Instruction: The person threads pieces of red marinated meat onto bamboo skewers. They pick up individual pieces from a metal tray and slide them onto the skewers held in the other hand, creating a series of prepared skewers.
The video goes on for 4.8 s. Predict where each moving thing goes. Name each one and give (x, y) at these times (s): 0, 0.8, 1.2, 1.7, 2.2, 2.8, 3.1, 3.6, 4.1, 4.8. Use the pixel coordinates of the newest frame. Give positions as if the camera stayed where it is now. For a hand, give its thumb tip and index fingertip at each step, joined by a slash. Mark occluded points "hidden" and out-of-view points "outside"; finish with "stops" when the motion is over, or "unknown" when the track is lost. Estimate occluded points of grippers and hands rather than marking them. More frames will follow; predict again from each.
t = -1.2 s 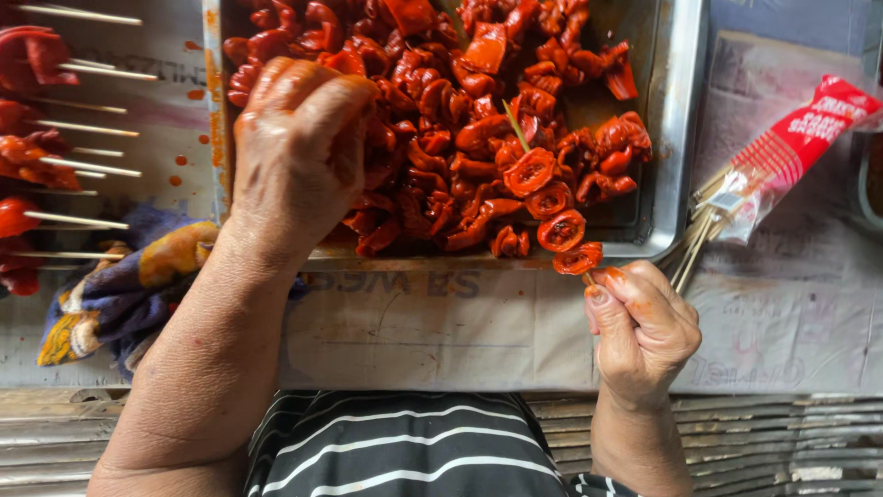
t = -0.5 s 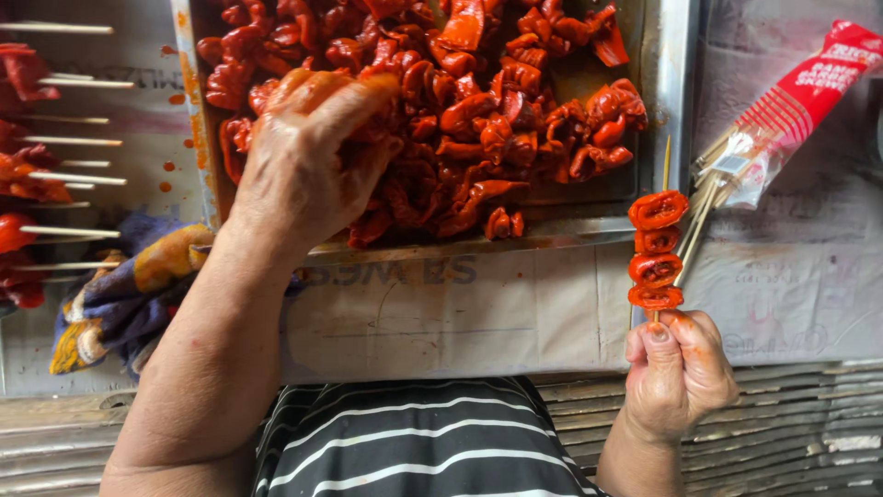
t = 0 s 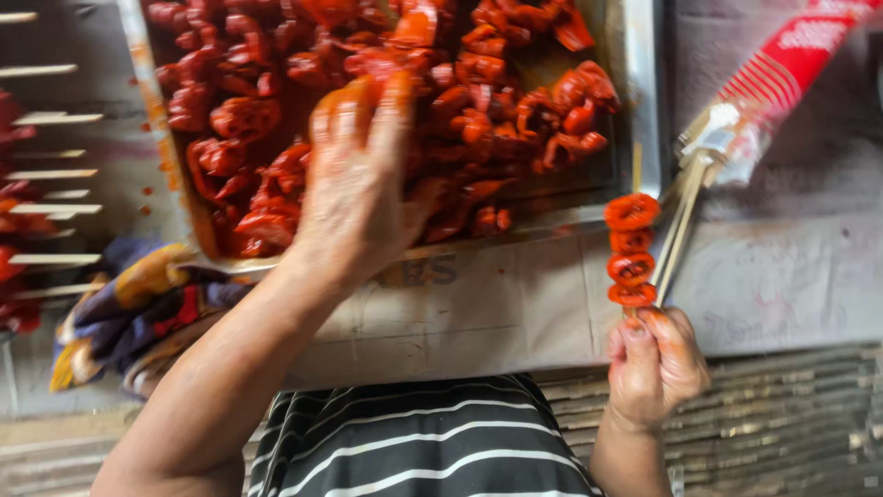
bamboo skewer with four red meat rings: (632, 251) (640, 250) (671, 256) (666, 261) (663, 260) (674, 248) (671, 246) (667, 242) (657, 245) (659, 245)
left hand: (432, 188)/(399, 74) (354, 133)/(361, 89) (334, 132)/(352, 90) (320, 108)/(323, 82) (394, 190)/(375, 79) (520, 108)/(520, 85) (402, 11)/(407, 13) (274, 183)/(276, 167) (318, 219)/(331, 211) (366, 168)/(376, 149)
right hand: (636, 323)/(638, 315) (643, 326)/(646, 320) (655, 332)/(661, 325) (655, 337)/(663, 331) (654, 337)/(657, 330) (662, 327)/(662, 323) (663, 325)/(661, 325) (659, 321)/(657, 315) (656, 324)/(655, 324) (656, 322)/(653, 321)

